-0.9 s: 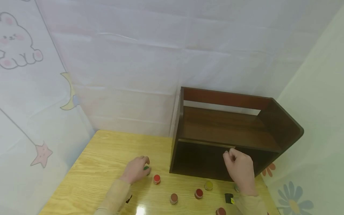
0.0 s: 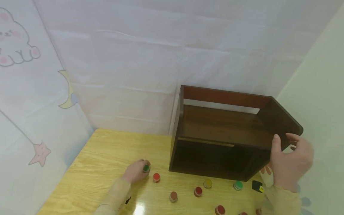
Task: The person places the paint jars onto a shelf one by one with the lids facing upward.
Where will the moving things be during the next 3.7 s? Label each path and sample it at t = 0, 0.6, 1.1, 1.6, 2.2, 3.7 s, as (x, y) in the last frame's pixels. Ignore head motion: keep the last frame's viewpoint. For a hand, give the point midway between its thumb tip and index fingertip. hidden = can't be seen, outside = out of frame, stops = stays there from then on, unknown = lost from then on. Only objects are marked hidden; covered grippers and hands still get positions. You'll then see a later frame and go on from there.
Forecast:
green-lidded paint jar: (146, 169) (146, 169) (146, 165) (150, 161) (155, 155) (160, 118)
left hand: (152, 171) (151, 171) (152, 167) (155, 162) (161, 155) (170, 120)
right hand: (288, 135) (300, 136) (292, 139) (289, 144) stops

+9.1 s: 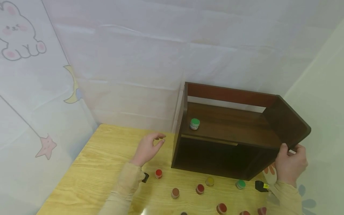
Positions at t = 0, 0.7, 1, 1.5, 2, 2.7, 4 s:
bright red-lidded paint jar: (159, 174) (159, 174) (159, 174) (159, 174) (159, 174) (159, 172) (167, 160)
left hand: (168, 139) (167, 162) (166, 168) (164, 176) (164, 177) (164, 176) (174, 163)

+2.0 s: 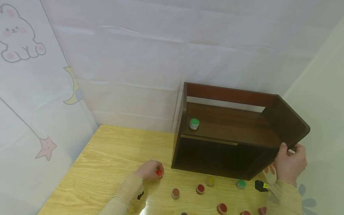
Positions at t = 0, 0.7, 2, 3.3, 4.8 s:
bright red-lidded paint jar: (159, 174) (159, 173) (167, 161) (181, 158) (196, 151)
left hand: (164, 177) (164, 176) (173, 163) (187, 162) (205, 155)

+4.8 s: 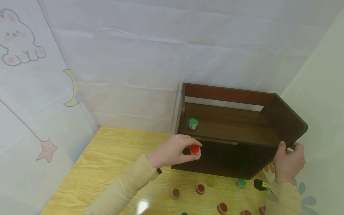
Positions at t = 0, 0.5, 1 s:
bright red-lidded paint jar: (195, 150) (203, 138) (206, 125)
left hand: (204, 154) (212, 141) (214, 127)

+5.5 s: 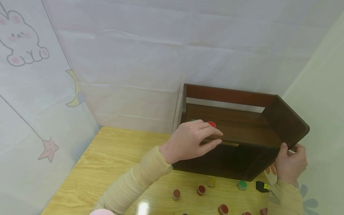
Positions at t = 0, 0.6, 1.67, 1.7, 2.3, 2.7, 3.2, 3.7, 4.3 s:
left hand: (224, 139) (211, 153) (195, 173) (194, 173) (185, 182) (184, 189) (182, 192) (182, 195) (183, 197)

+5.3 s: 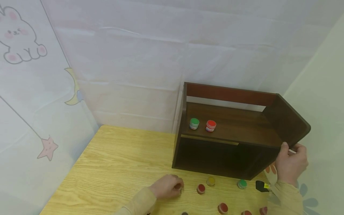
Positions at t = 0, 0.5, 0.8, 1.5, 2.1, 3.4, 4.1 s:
brown-lidded paint jar: (179, 188) (180, 186) (180, 185) (185, 175) (187, 172) (196, 162) (202, 156)
left hand: (185, 191) (186, 189) (186, 187) (192, 179) (195, 176) (204, 165) (211, 158)

